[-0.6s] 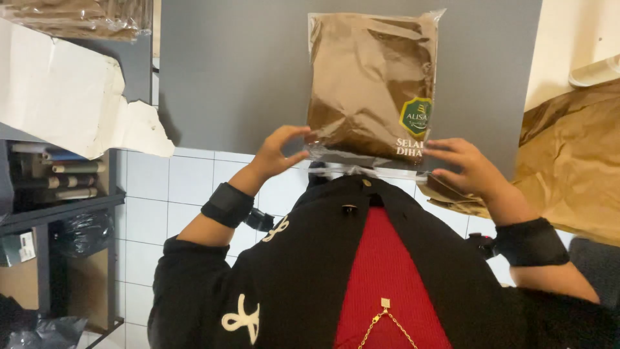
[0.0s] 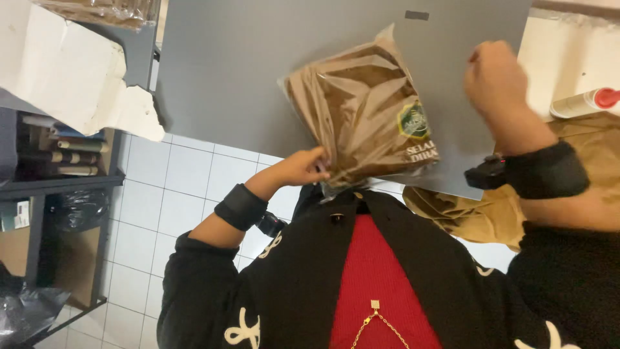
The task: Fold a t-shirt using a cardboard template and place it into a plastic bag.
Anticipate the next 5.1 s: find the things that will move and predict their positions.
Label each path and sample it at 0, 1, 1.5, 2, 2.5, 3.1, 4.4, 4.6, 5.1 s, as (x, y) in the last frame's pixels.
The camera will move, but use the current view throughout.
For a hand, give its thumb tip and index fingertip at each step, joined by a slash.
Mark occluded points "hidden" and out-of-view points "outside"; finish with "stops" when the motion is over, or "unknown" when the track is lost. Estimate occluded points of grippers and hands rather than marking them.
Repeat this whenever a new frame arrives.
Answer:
brown t-shirt in clear plastic bag: (360, 111) (357, 93) (358, 107) (368, 107) (375, 107) (367, 106) (366, 98) (362, 57) (332, 16)
left hand: (322, 172)/(319, 158) (300, 76)/(283, 71) (292, 149)/(290, 143) (297, 141)/(295, 134) (313, 71)/(306, 45) (309, 76)/(308, 63) (397, 21)/(393, 22) outside outside
right hand: (476, 72)/(476, 69) (415, 133)/(412, 128) (420, 126)/(420, 118) (430, 139)/(429, 130) (435, 129)/(434, 117) (425, 130)/(431, 110) (417, 143)/(417, 135) (444, 88)/(453, 79) outside

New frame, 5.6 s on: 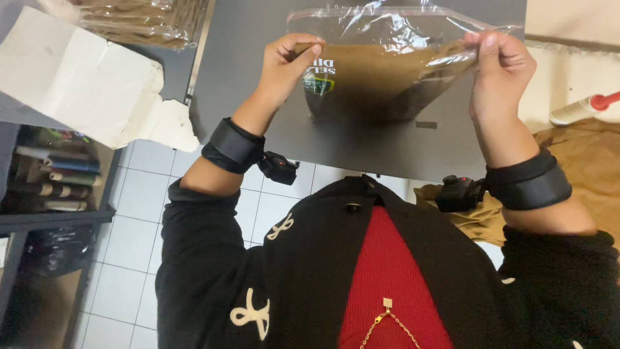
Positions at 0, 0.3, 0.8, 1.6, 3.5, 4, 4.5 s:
brown t-shirt in clear plastic bag: (380, 74) (395, 75) (401, 25) (375, 123) (356, 77) outside outside
left hand: (318, 51)/(321, 44) (326, 28)/(331, 35) outside (317, 180)/(318, 173) (337, 57)/(344, 69) (216, 53)/(225, 51) outside
right hand: (489, 38)/(480, 38) (517, 31)/(503, 41) (532, 23)/(513, 26) (421, 189)/(421, 186) (377, 104)/(381, 76) unknown

